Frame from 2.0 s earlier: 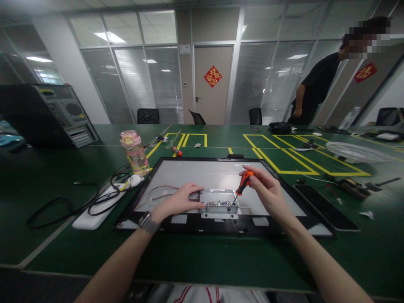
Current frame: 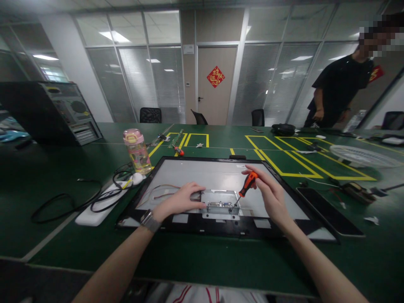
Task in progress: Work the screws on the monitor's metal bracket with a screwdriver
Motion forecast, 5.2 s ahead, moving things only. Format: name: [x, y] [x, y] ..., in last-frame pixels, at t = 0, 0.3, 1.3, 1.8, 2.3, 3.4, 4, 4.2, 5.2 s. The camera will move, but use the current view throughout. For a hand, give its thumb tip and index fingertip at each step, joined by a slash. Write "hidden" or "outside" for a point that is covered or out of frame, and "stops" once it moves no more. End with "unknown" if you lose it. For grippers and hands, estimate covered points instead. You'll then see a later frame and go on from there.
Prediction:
orange and black screwdriver: [245, 188] [245, 189] [245, 188] [245, 189] [244, 189] [234, 187] [232, 191] [227, 189] [219, 188]
right hand: [246, 185]/[237, 174] [244, 186]/[236, 177] [244, 188]/[237, 177] [245, 184]/[239, 174] [246, 184]/[238, 177] [231, 187]/[232, 187] [228, 191]/[229, 185] [222, 192]/[222, 182] [217, 185]/[207, 174]

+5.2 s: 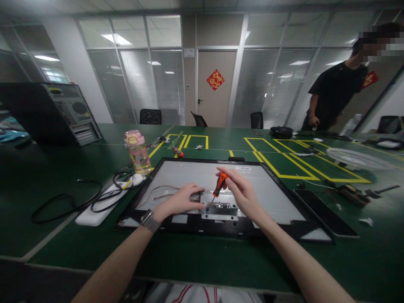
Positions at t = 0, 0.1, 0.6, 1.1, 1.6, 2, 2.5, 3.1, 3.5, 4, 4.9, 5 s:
right hand: [215, 186]/[206, 175] [215, 186]/[206, 175] [213, 187]/[209, 183] [215, 185]/[208, 178] [215, 186]/[208, 176] [212, 189]/[208, 183] [214, 187]/[209, 177] [219, 183]/[210, 181] [215, 186]/[209, 179] [218, 185]/[209, 175] [217, 185]/[213, 180] [218, 183]/[212, 176]

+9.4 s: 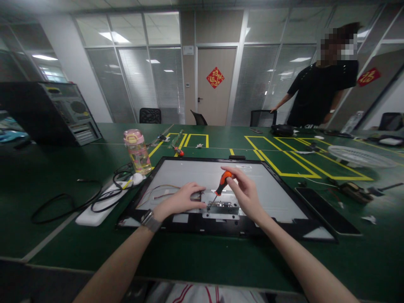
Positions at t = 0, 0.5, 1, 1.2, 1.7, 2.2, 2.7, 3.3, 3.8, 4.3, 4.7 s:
right hand: [218, 184]/[211, 175] [220, 184]/[213, 180] [215, 186]/[220, 188] [219, 182]/[213, 178] [218, 183]/[210, 174] [219, 182]/[211, 175] [217, 183]/[212, 178] [218, 183]/[212, 173] stops

